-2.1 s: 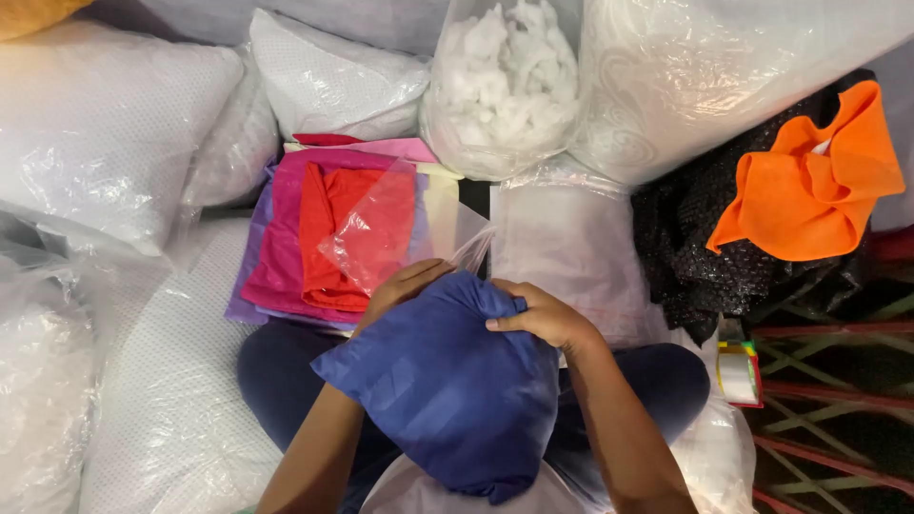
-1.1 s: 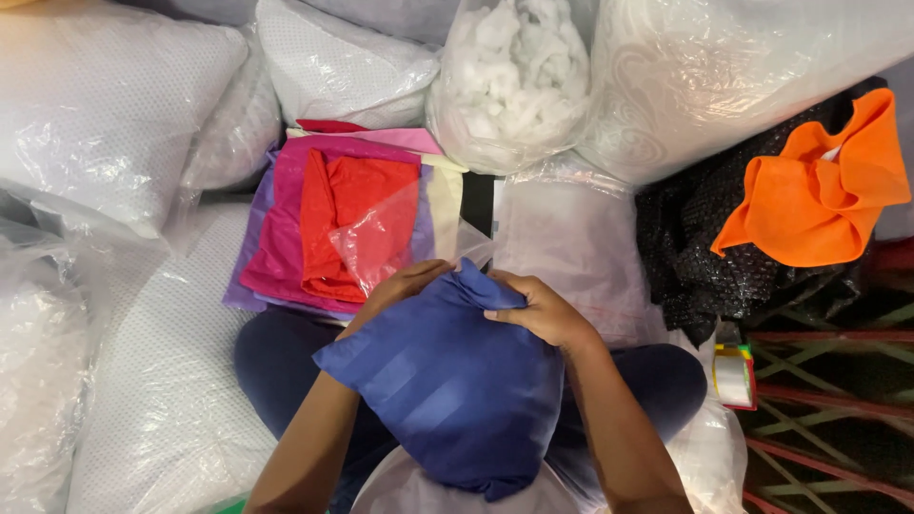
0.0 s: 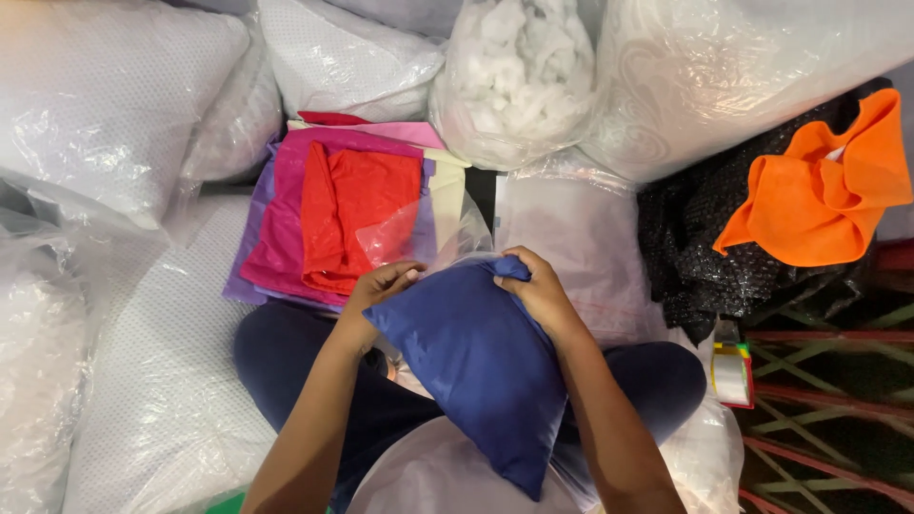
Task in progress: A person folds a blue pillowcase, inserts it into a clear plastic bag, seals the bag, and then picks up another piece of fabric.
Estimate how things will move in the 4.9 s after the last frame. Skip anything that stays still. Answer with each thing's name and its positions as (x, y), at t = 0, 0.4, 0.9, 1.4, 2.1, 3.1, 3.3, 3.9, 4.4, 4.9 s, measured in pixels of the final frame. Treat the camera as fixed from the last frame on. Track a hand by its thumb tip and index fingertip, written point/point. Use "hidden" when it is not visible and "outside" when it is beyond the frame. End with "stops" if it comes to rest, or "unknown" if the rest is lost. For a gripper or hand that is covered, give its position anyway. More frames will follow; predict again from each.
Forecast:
blue stuffed pillowcase: (477, 360) (473, 345) (473, 349) (468, 346) (452, 342) (454, 321) (444, 317) (444, 326) (449, 321) (447, 317)
clear plastic zip bag: (428, 240) (429, 241) (436, 239) (426, 236) (418, 230) (407, 221) (399, 216) (416, 224) (407, 232) (404, 242)
left hand: (416, 270)/(428, 265) (423, 295)/(428, 292) (425, 300)/(419, 280) (439, 293)/(427, 275) (406, 289)/(404, 285) (433, 305)/(419, 273) (422, 307)/(400, 273) (426, 326)/(392, 262) (391, 303)/(408, 282) (420, 289)/(414, 280)
right hand: (496, 278)/(497, 257) (498, 270)/(501, 250) (489, 280)/(511, 259) (456, 286)/(506, 250) (460, 276)/(502, 249) (447, 315)/(464, 268) (480, 289)/(489, 269) (473, 310)/(482, 283) (446, 322)/(474, 283) (461, 311)/(479, 281)

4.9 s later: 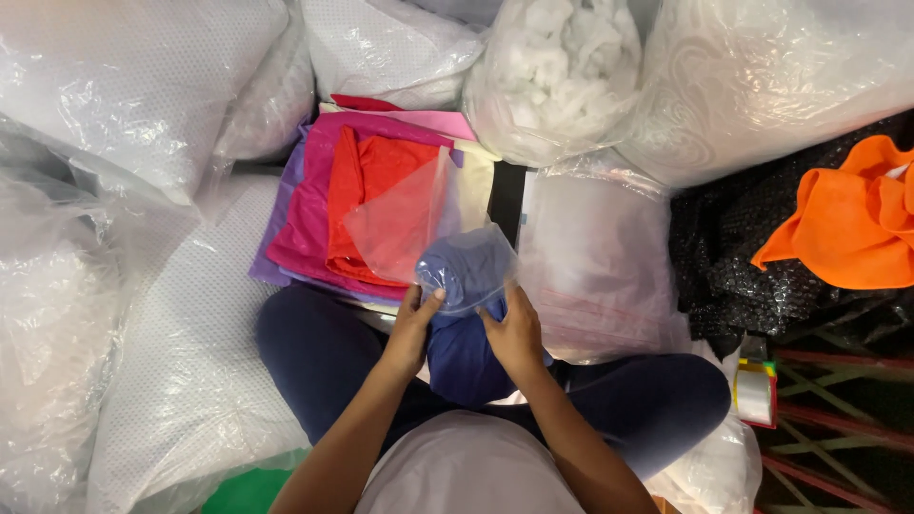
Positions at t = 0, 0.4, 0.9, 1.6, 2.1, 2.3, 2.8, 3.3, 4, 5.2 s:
blue stuffed pillowcase: (467, 314) (460, 315) (457, 294) (443, 285) (455, 270) (450, 265) (451, 252) (446, 252) (453, 252) (455, 257)
clear plastic zip bag: (428, 236) (424, 240) (420, 239) (425, 209) (429, 213) (429, 210) (436, 227) (436, 225) (446, 245) (444, 251)
left hand: (442, 284)/(436, 274) (436, 293)/(420, 276) (448, 311)/(425, 288) (389, 279)/(433, 263) (424, 277)/(452, 278) (412, 280)/(427, 262) (440, 272)/(439, 255) (410, 267)/(445, 266) (465, 305)/(488, 299) (473, 263)/(471, 260)
right hand: (481, 309)/(501, 280) (470, 303)/(497, 267) (475, 299)/(496, 252) (450, 332)/(479, 295) (457, 334)/(464, 288) (472, 326)/(473, 278) (466, 300)/(475, 262) (446, 314)/(451, 278) (444, 293)/(457, 272) (458, 350)/(453, 333)

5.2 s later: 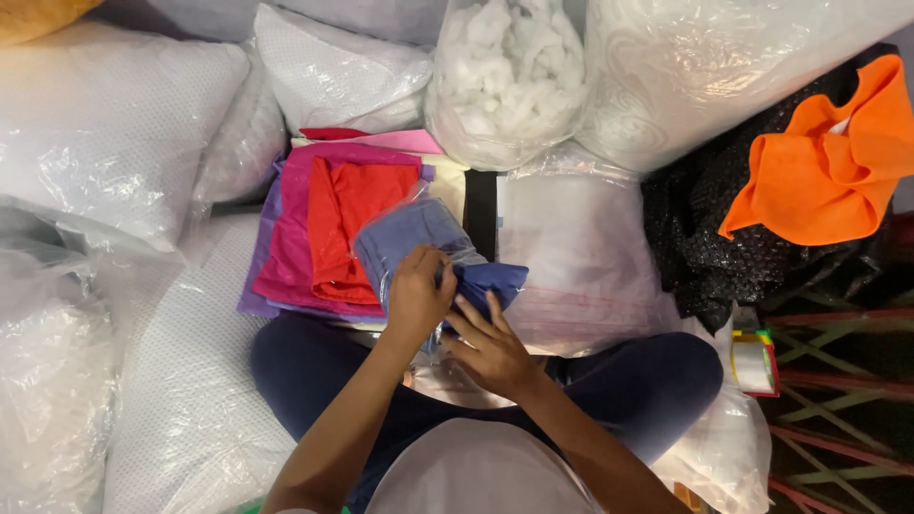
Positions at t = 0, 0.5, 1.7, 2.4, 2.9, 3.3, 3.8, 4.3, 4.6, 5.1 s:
blue stuffed pillowcase: (431, 264) (430, 263) (435, 265) (423, 260) (426, 237) (446, 257) (444, 261) (425, 257) (429, 258) (451, 271)
clear plastic zip bag: (420, 260) (426, 263) (433, 263) (423, 260) (426, 237) (450, 259) (444, 263) (427, 263) (430, 263) (453, 280)
left hand: (450, 269)/(448, 266) (464, 259)/(464, 257) (432, 293)/(412, 292) (441, 293)/(389, 272) (475, 314)/(415, 253) (441, 337)/(405, 281) (424, 320)/(420, 291) (402, 275)/(399, 267) (424, 291)/(383, 263) (423, 307)/(407, 274)
right hand: (444, 355)/(438, 339) (494, 301)/(488, 278) (463, 291)/(484, 282) (454, 274)/(467, 270) (459, 303)/(455, 295) (450, 305)/(440, 261) (442, 329)/(416, 266) (439, 320)/(414, 320) (474, 344)/(449, 343) (472, 269)/(491, 238)

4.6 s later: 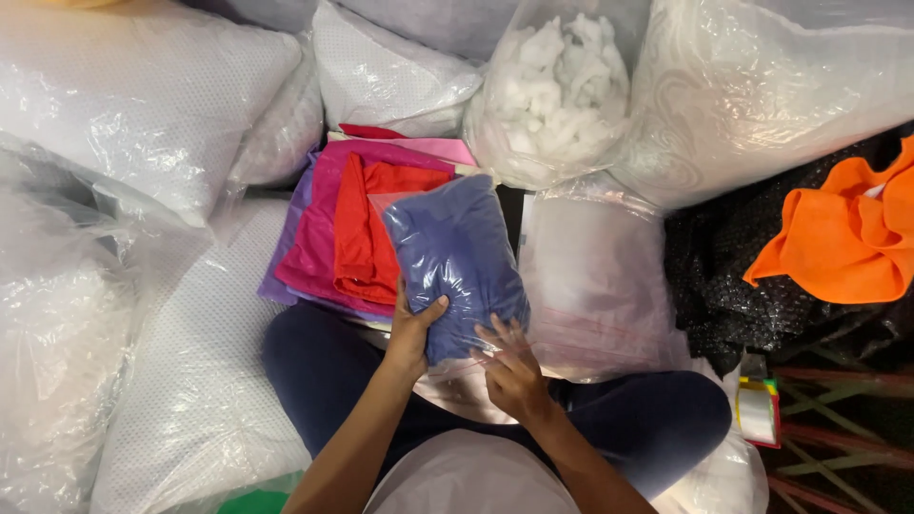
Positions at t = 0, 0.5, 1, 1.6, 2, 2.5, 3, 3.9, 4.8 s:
blue stuffed pillowcase: (457, 266) (476, 282) (435, 257) (458, 261) (453, 266) (445, 261) (461, 240) (445, 235) (437, 261)
clear plastic zip bag: (457, 271) (477, 290) (439, 264) (459, 264) (454, 271) (447, 265) (462, 246) (450, 242) (445, 281)
left hand: (448, 298)/(409, 265) (446, 314)/(430, 279) (409, 260)/(406, 255) (394, 257)/(416, 255) (400, 247)/(386, 240) (416, 257)/(393, 235) (442, 285)/(408, 250) (479, 309)/(479, 307) (433, 258)/(389, 219)
right hand: (491, 357)/(467, 353) (497, 282)/(519, 254) (550, 307)/(549, 304) (505, 307)/(512, 299) (482, 332)/(481, 333) (478, 315)/(468, 282) (462, 298)/(461, 248) (446, 254)/(427, 222) (425, 311)/(417, 263)

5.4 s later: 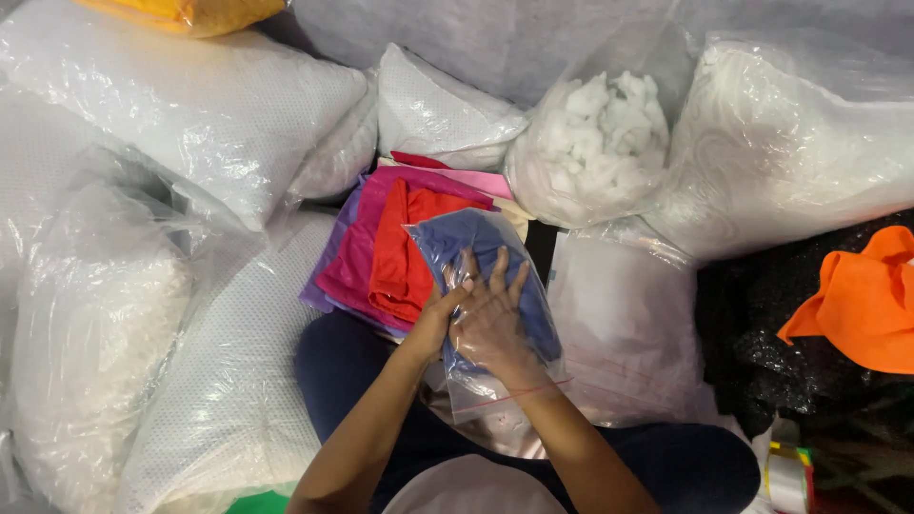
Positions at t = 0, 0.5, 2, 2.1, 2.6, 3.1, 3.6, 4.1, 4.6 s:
blue stuffed pillowcase: (483, 286) (471, 292) (444, 271) (445, 272) (454, 274) (476, 271) (456, 259) (470, 282) (470, 280)
clear plastic zip bag: (487, 307) (473, 306) (449, 278) (453, 284) (463, 290) (479, 285) (456, 270) (470, 290) (470, 290)
left hand: (474, 273)/(470, 258) (423, 246)/(446, 254) (398, 243)/(444, 240) (396, 245)/(441, 242) (408, 248)/(449, 245) (427, 248)/(457, 255) (411, 239)/(411, 254) (434, 253)/(427, 270) (443, 279)/(448, 280)
right hand: (457, 319)/(446, 266) (460, 346)/(437, 291) (496, 317)/(487, 281) (496, 314)/(493, 267) (459, 311)/(476, 242) (505, 324)/(503, 281) (517, 354)/(511, 340) (491, 350)/(495, 334) (490, 332)/(489, 335)

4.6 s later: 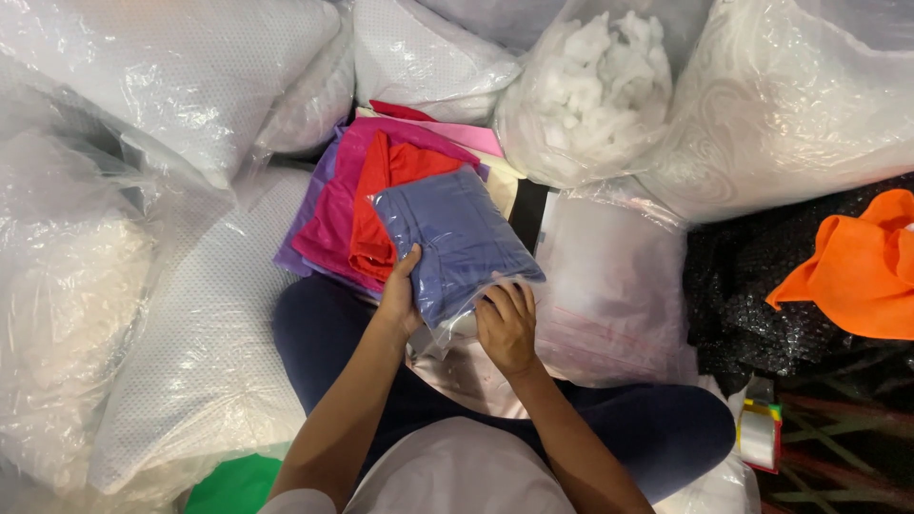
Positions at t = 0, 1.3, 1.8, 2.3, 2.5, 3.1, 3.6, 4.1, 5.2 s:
blue stuffed pillowcase: (454, 244) (442, 248) (448, 212) (474, 261) (476, 255) (476, 250) (482, 249) (478, 243) (476, 238)
clear plastic zip bag: (454, 254) (447, 256) (450, 221) (475, 271) (477, 265) (475, 261) (481, 256) (478, 248) (475, 246)
left hand: (425, 243)/(432, 244) (439, 270)/(410, 253) (449, 254)/(419, 218) (455, 285)/(426, 257) (451, 274)/(424, 243) (459, 280)/(426, 233) (468, 310)/(439, 256) (469, 281)/(457, 241) (478, 241)/(474, 208)
right hand: (475, 299)/(474, 301) (489, 309)/(491, 270) (465, 322)/(499, 280) (529, 338)/(545, 330) (551, 334)/(576, 313) (521, 286)/(536, 261) (481, 280)/(497, 242) (469, 254)/(479, 219) (484, 236)/(493, 204)

